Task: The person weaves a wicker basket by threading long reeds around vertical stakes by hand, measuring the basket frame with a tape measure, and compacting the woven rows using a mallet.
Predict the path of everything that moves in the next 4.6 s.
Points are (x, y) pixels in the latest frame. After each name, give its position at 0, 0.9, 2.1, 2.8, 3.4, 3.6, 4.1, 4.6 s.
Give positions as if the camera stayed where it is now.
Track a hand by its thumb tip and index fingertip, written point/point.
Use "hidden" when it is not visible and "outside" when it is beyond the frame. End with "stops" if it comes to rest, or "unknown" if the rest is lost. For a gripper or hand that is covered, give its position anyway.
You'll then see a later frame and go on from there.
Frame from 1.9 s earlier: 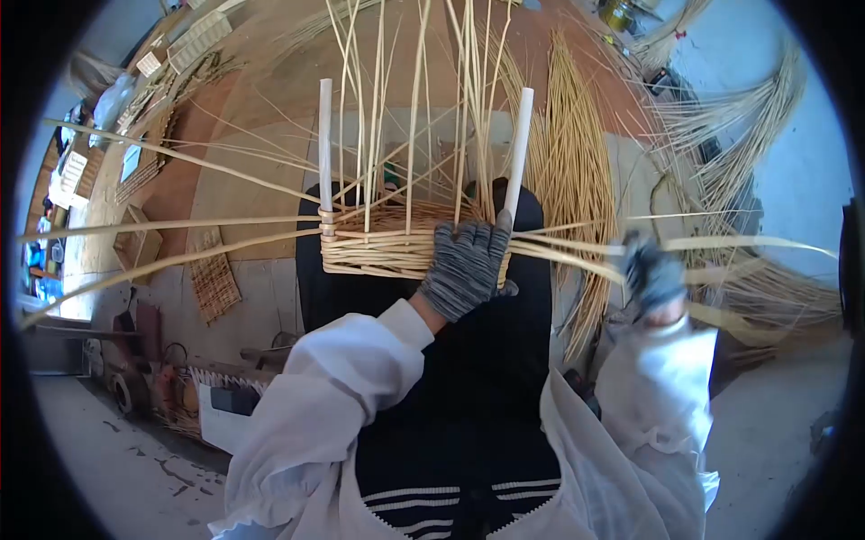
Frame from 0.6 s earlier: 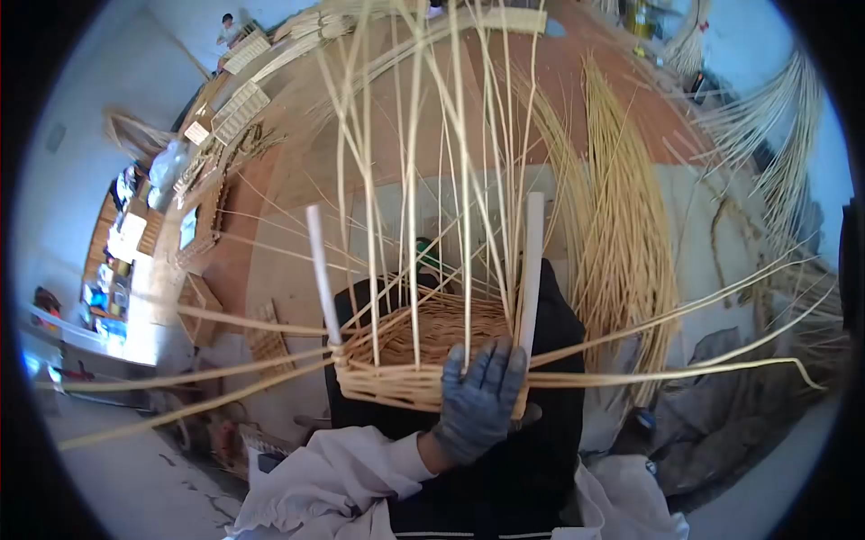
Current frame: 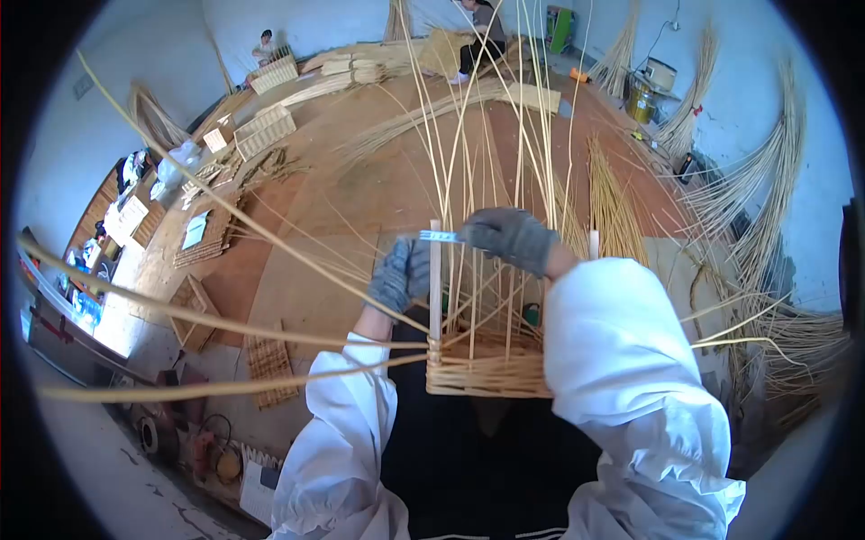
blue tape measure: (480, 239) (621, 260) (623, 268) (589, 275) (591, 276) (586, 282) (578, 295) (661, 314)
left hand: (407, 241)/(420, 245) (424, 225)/(421, 231) (392, 283)/(397, 285) (395, 464)/(398, 460) (390, 459)/(395, 459) (390, 459)/(397, 459) (391, 458)/(397, 456) (378, 368)/(384, 371)
right hand: (476, 237)/(475, 236) (598, 248)/(597, 248) (596, 253)/(596, 259) (577, 262)/(564, 258) (582, 266)/(562, 263) (578, 272)/(560, 270) (563, 276)/(555, 276) (629, 291)/(632, 305)

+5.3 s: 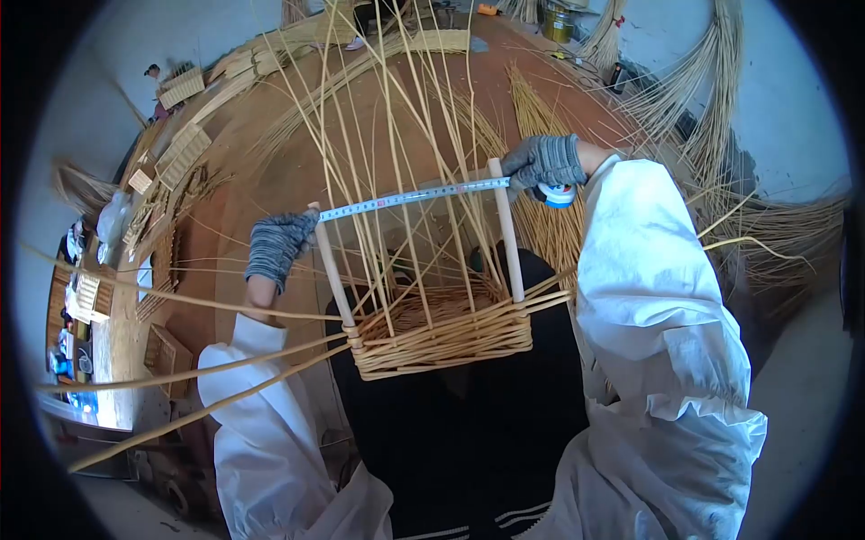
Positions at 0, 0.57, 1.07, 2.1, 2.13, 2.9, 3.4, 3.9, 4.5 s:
partly woven wicker basket: (438, 331) (438, 331) (438, 331) (426, 335) (426, 335) (439, 334) (481, 331) (438, 336) (524, 171)
blue tape measure: (554, 192) (550, 180) (606, 366) (619, 373) (619, 373) hidden hidden hidden hidden
left hand: (317, 206)/(312, 232) (321, 209)/(311, 233) (313, 371)/(319, 372) (545, 330)/(511, 305) (544, 322)/(511, 303) (609, 315)/(591, 316) (494, 206)/(492, 183) (388, 370)/(365, 341) (317, 257)/(345, 234)
right hand: (516, 190)/(510, 192) (516, 182)/(512, 189) (585, 370)/(589, 374) (622, 280)/(610, 291) (623, 278)/(608, 290) (500, 290)/(506, 292) (501, 304)/(509, 291) (451, 361)/(442, 322) (657, 431)/outside

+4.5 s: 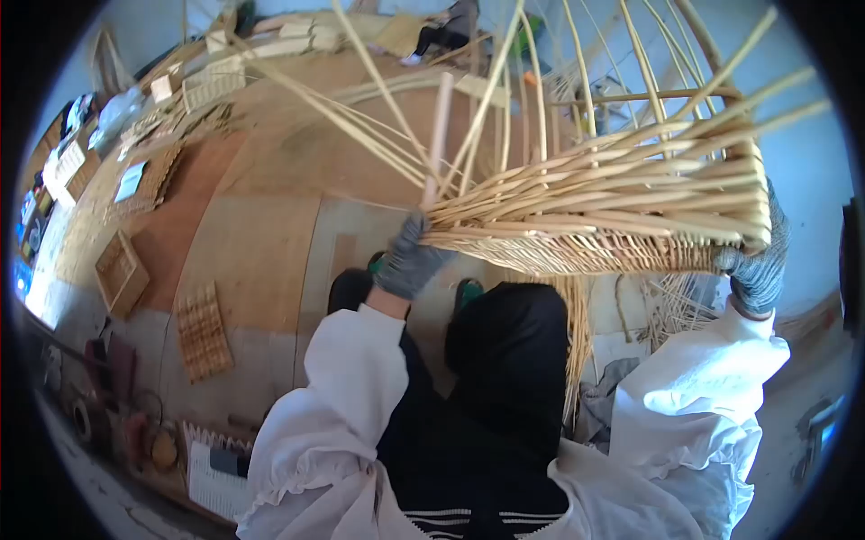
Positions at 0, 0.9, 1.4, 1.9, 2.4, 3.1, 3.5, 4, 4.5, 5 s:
partly woven wicker basket: (595, 216) (507, 271) (484, 295) (556, 248) (489, 280) (451, 296) (469, 311) (464, 314) (465, 317) (453, 315)
left hand: (419, 217)/(441, 211) (439, 254)/(428, 254) (393, 270)/(381, 259) (448, 226)/(429, 209) (457, 272)/(428, 257) (394, 255)/(401, 249) (385, 220)/(414, 231) (430, 305)/(418, 276) (431, 311)/(413, 288) (426, 300)/(414, 287)
right hand: (706, 255)/(723, 162) (603, 278)/(592, 266) (567, 333)/(580, 286) (538, 276)/(553, 216) (437, 288)/(446, 260) (391, 262)/(399, 267) (489, 283)/(471, 289) (509, 277)/(497, 280) (476, 222)/(470, 211) (446, 193)/(450, 164)

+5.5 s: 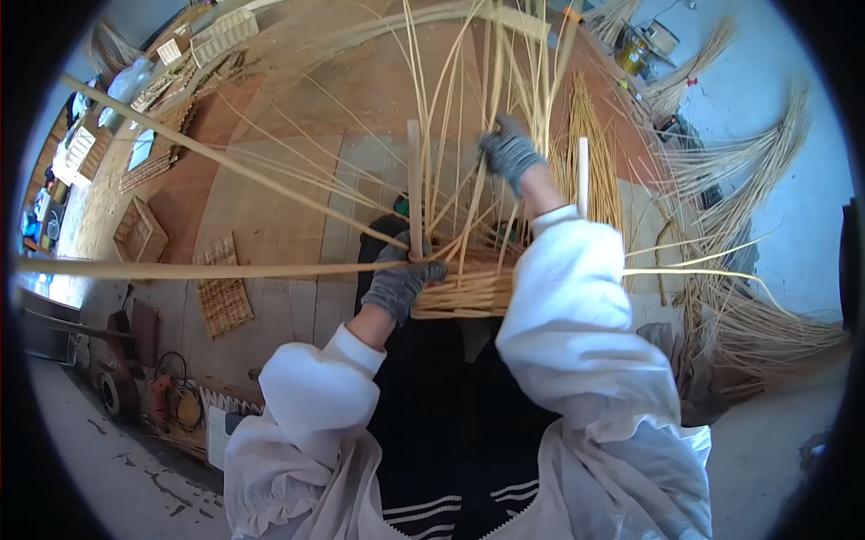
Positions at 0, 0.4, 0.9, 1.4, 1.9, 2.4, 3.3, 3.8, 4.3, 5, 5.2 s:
partly woven wicker basket: (473, 283) (483, 282) (484, 288) (499, 288) (503, 282) (503, 284) (495, 279) (490, 266) (487, 274) (490, 293) (473, 289)
left hand: (447, 265)/(430, 246) (450, 272)/(430, 248) (297, 353)/(283, 308) (480, 253)/(449, 241) (525, 255)/(503, 253) (518, 260)/(513, 244) (431, 184)/(434, 186) (430, 150)/(432, 158) (397, 251)/(403, 233) (400, 270)/(394, 254) (427, 239)/(417, 236)
right hand: (477, 133)/(486, 124) (546, 197)/(545, 208) (576, 246)/(564, 255) (598, 239)/(584, 250) (527, 163)/(526, 145) (658, 198)/(648, 197) (485, 247)/(475, 231) (479, 219)/(468, 211) (515, 297)/(512, 254) (496, 338)/(492, 302) (564, 258)/(540, 271)

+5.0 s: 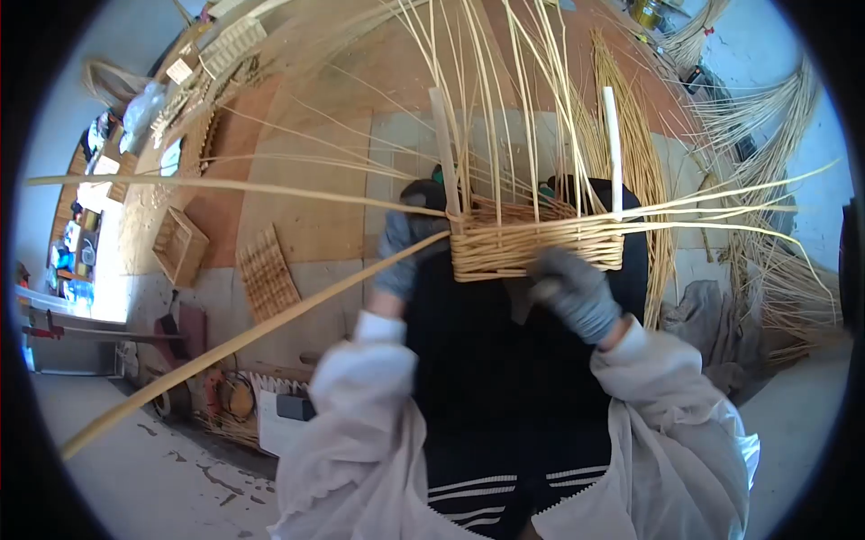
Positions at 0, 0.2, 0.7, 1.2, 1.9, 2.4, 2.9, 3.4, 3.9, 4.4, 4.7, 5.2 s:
partly woven wicker basket: (534, 240) (516, 238) (532, 237) (516, 242) (539, 242) (544, 240) (522, 236) (538, 231) (609, 171) (563, 227) (554, 227) (565, 232)
left hand: (441, 225)/(433, 210) (464, 191)/(454, 190) (487, 224)/(478, 205) (496, 217)/(481, 209) (597, 217)/(573, 210) (590, 202)/(564, 207) (604, 269)/(588, 203) (446, 156)/(467, 170) (483, 96)/(501, 108) (471, 201)/(461, 193) (568, 254)/(563, 198) (483, 268)/(468, 241)
right hand: (543, 282)/(536, 246) (602, 190)/(580, 207) (594, 181)/(580, 201) (558, 109)/(561, 85) (677, 176)/(676, 169) (576, 81)/(582, 54) (638, 247)/(631, 218) (618, 266)/(616, 203) (681, 213)/(676, 148) (624, 261)/(634, 201) (574, 258)/(580, 205) (622, 294)/(630, 278)

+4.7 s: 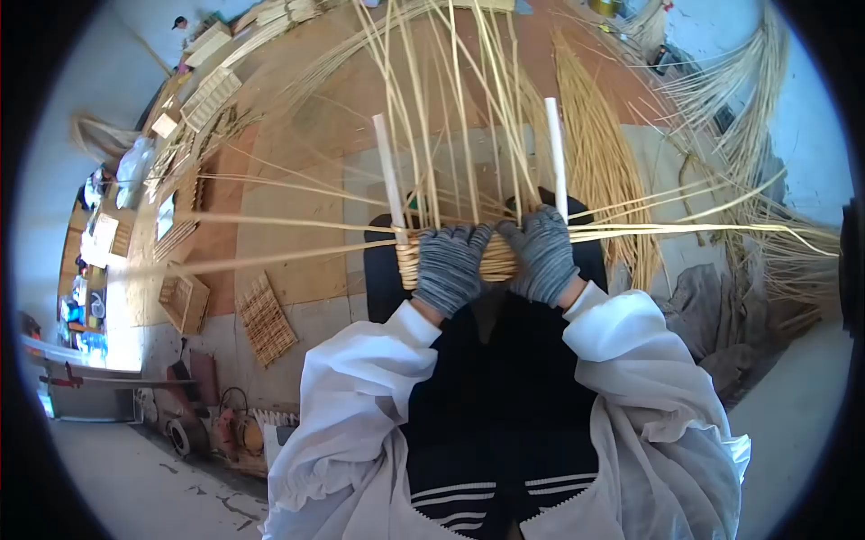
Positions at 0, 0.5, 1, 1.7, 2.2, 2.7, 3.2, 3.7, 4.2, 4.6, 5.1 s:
partly woven wicker basket: (480, 254) (489, 258) (511, 253) (504, 258) (525, 250) (502, 243) (532, 250) (513, 247) (496, 254) (501, 254) (490, 255)
wooden mallet: hidden hidden hidden hidden (679, 326) (478, 298) (448, 330) (549, 264) (604, 233) (528, 292) (513, 265)
left hand: (498, 278)/(484, 224) (416, 302)/(397, 279) (425, 291)/(418, 276) (418, 291)/(409, 276) (432, 262)/(432, 248) (440, 190)/(446, 182) (468, 196)/(474, 197) (439, 201)/(452, 187) (424, 275)/(434, 217) (442, 269)/(431, 223) (421, 265)/(412, 229)
right hand: (504, 281)/(504, 228) (560, 310)/(563, 293) (610, 351)/(612, 355) (567, 357)/(571, 359) (682, 340)/(691, 317) (509, 317)/(495, 292) (437, 310)/(417, 297) (577, 279)/(571, 266) (594, 264)/(590, 264) (544, 308)/(549, 289) (528, 288)/(534, 279)

